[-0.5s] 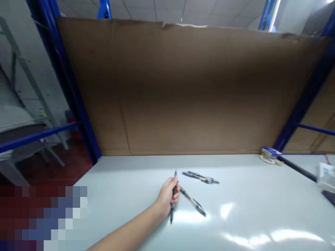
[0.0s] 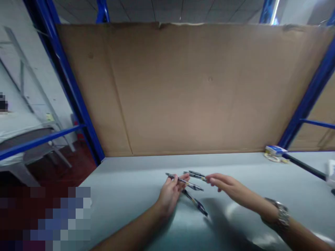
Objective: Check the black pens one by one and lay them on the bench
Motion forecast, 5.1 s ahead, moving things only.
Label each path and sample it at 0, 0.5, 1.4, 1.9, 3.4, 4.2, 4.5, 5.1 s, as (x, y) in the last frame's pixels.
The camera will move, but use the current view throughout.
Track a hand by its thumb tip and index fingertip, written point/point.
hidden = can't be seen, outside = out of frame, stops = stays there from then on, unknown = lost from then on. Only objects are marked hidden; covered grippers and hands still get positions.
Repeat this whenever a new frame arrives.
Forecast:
black pen: (185, 182) (188, 185) (189, 185) (190, 185) (189, 185) (189, 185) (191, 188) (189, 188)
left hand: (179, 176)/(179, 177) (182, 177)/(179, 178) (179, 176)/(178, 176) (181, 178)/(178, 176) (180, 177)/(176, 177) (175, 174)/(172, 176) (186, 181)/(182, 182) (184, 180)/(184, 177)
right hand: (213, 178)/(207, 180) (192, 188)/(195, 200) (193, 190)/(189, 191) (196, 190)/(191, 190) (196, 190)/(189, 187) (197, 191)/(192, 191) (195, 196)/(197, 195) (192, 194)/(196, 196)

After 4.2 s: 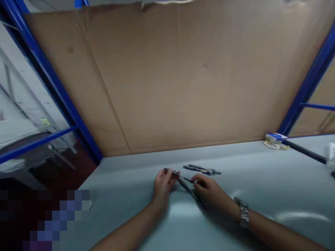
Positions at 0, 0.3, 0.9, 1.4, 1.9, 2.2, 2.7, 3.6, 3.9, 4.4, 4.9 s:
black pen: (187, 179) (189, 182) (188, 183) (190, 183) (192, 182) (190, 183) (186, 190) (198, 175) stops
black pen: (193, 194) (193, 194) (193, 194) (193, 194) (193, 194) (193, 194) (193, 194) (193, 194) (193, 184) (197, 191) (196, 190)
left hand: (173, 169)/(170, 171) (184, 176)/(181, 177) (182, 175)/(183, 172) (182, 175)/(180, 171) (181, 174)/(180, 172) (179, 172)/(178, 173) (180, 171)/(180, 173) (181, 183)/(185, 177) (187, 184)/(189, 183) (186, 176)/(184, 178) (188, 180)/(186, 175)
right hand: (196, 184)/(191, 185) (195, 189)/(196, 188) (191, 188)/(195, 189) (192, 181)/(194, 189) (191, 187)/(194, 187) (191, 189)/(187, 185) (188, 222)/(184, 213) (204, 176)/(201, 177) (194, 185)/(194, 186) (190, 186)/(190, 195) (190, 186)/(195, 193)

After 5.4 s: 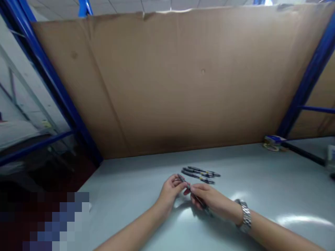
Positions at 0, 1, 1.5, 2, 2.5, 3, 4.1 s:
black pen: (194, 195) (189, 185) (189, 186) (190, 187) (191, 181) (190, 185) (190, 184)
left hand: (188, 184)/(185, 181) (173, 171)/(171, 174) (182, 177)/(180, 175) (178, 175)/(176, 174) (179, 175)/(177, 172) (173, 171)/(172, 173) (184, 179)/(183, 176)
right hand: (189, 189)/(192, 198) (192, 192)/(191, 191) (192, 191)/(191, 192) (192, 192)/(190, 193) (192, 186)/(192, 189) (193, 191)/(195, 194) (192, 189)/(193, 190)

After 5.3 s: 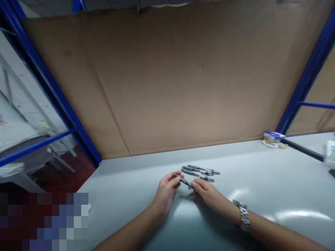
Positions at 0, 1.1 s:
black pen: (190, 186) (185, 196)
right hand: (190, 185)/(193, 191) (190, 234)/(180, 211)

